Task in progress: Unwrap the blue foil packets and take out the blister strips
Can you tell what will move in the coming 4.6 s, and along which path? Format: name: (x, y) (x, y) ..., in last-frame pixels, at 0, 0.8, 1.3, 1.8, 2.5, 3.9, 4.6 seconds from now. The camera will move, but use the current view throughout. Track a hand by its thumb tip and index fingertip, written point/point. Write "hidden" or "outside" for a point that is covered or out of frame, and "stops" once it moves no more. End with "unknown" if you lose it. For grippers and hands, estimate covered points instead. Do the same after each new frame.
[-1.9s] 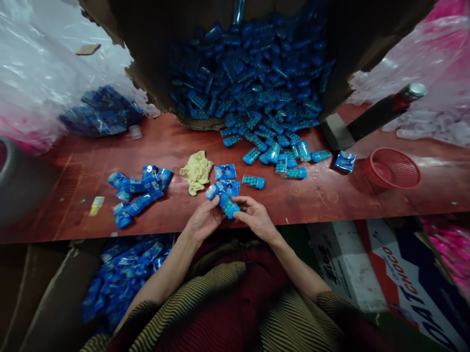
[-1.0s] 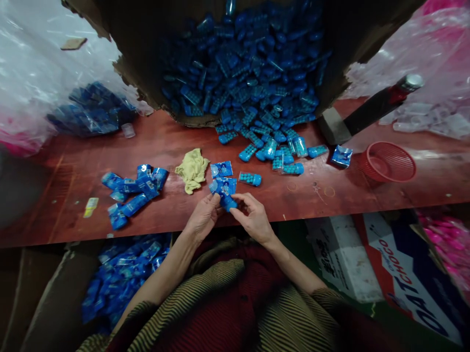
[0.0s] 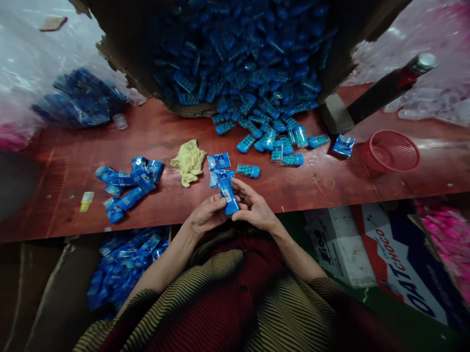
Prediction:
blue bottle in a printed wrapper: (228, 197) (227, 197) (226, 196) (207, 195) (113, 209) stops
left hand: (228, 200)/(234, 198) (229, 195)/(235, 195) (232, 203)/(238, 199) (211, 194)/(215, 194) (192, 177)/(186, 165) (216, 185)/(210, 184) (214, 182)/(217, 183)
right hand: (229, 220)/(228, 178) (233, 207)/(230, 183) (230, 207)/(233, 181) (221, 203)/(218, 189) (188, 164)/(189, 167) (228, 171)/(225, 174) (220, 176)/(220, 168)

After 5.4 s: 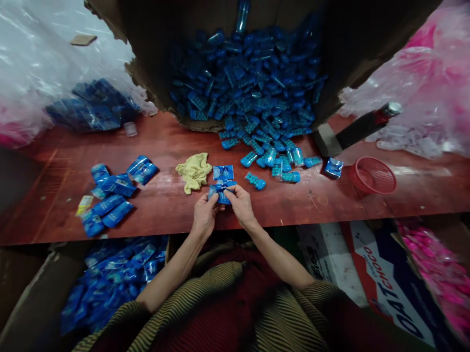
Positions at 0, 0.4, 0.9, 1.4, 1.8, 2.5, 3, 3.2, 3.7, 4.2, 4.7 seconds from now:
blue printed foil wrapper: (222, 195) (221, 198) (223, 199) (224, 197) (225, 195) (224, 194) (225, 201) (225, 201) (226, 198) (227, 199) (229, 204)
left hand: (221, 194)/(219, 195) (225, 196)/(223, 196) (227, 198)/(224, 200) (226, 197)/(222, 199) (225, 196)/(223, 202) (225, 195)/(222, 200) (225, 198)/(221, 202) (223, 196)/(218, 201) (220, 196)/(219, 200) (222, 196)/(219, 198) (227, 202)/(222, 205)
right hand: (224, 191)/(224, 192) (224, 192)/(224, 192) (227, 191)/(230, 201) (225, 191)/(226, 199) (229, 190)/(229, 183) (228, 193)/(228, 182) (224, 194)/(230, 204) (224, 193)/(226, 201) (232, 189)/(228, 198) (232, 199)/(231, 188) (235, 200)/(227, 198)

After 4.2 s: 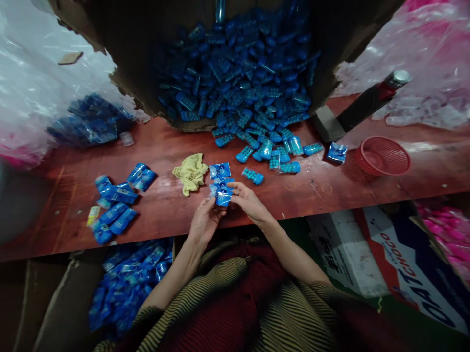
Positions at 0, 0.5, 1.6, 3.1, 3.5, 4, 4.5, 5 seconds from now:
blue bottle with dotted blister pattern: (253, 176) (253, 176) (245, 180) (247, 180) (247, 180) (247, 180) (247, 180) (243, 181)
left hand: (217, 195)/(216, 198) (222, 201)/(219, 204) (213, 195)/(214, 198) (223, 198)/(223, 204) (222, 200)/(219, 204) (221, 199)/(221, 201) (221, 198)/(221, 204) (216, 197)/(216, 201)
right hand: (227, 198)/(227, 186) (232, 198)/(223, 197) (239, 187)/(239, 176) (221, 207)/(224, 205) (223, 203)/(225, 205) (224, 214)/(224, 212) (221, 212)/(224, 220) (242, 186)/(240, 177)

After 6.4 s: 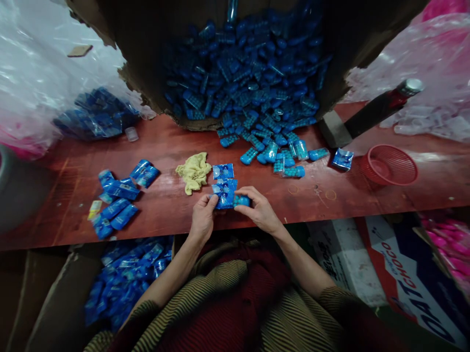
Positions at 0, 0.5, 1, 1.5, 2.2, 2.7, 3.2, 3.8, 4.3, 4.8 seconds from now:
blue printed foil wrapper: (224, 200) (218, 197) (219, 194) (228, 198) (230, 199) (229, 198) (214, 194) (132, 198) stops
blue bottle with dotted blister pattern: (239, 201) (228, 202) (224, 199) (230, 202) (231, 202) (231, 200) (216, 197) (134, 197) stops
blue printed foil wrapper: hidden hidden hidden hidden hidden hidden (231, 184) (231, 184) (231, 184) (222, 182)
left hand: (219, 194)/(216, 198) (221, 192)/(222, 191) (222, 188)/(222, 190) (227, 193)/(231, 191) (231, 196)/(234, 196) (233, 198)/(238, 196) (213, 192)/(222, 196) (188, 184)/(182, 174) (198, 185)/(197, 178) (201, 188)/(188, 176)
right hand: (235, 207)/(232, 195) (232, 207)/(226, 194) (227, 208)/(227, 196) (226, 213)/(229, 179) (228, 212)/(227, 180) (230, 210)/(228, 181) (226, 214)/(222, 187) (194, 188)/(191, 166) (213, 181)/(207, 176) (227, 186)/(225, 185)

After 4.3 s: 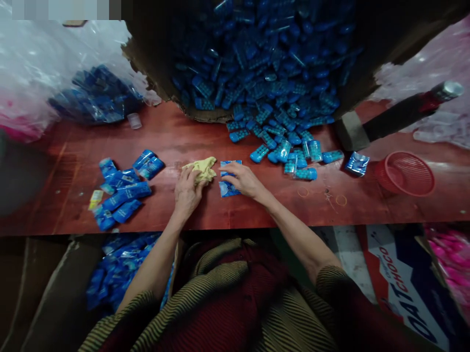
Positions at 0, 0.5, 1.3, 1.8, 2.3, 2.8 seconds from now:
blue printed foil wrapper: (229, 189) (231, 180) (225, 190) (215, 197) (213, 196) (219, 194)
left hand: (204, 181)/(203, 173) (208, 185)/(195, 171) (231, 189)/(229, 189) (221, 192)/(216, 194) (218, 189)/(213, 191) (223, 187)/(219, 189)
right hand: (221, 178)/(214, 172) (235, 184)/(232, 182) (233, 183)/(232, 189) (235, 178)/(232, 182) (236, 180)/(236, 171) (226, 187)/(233, 197)

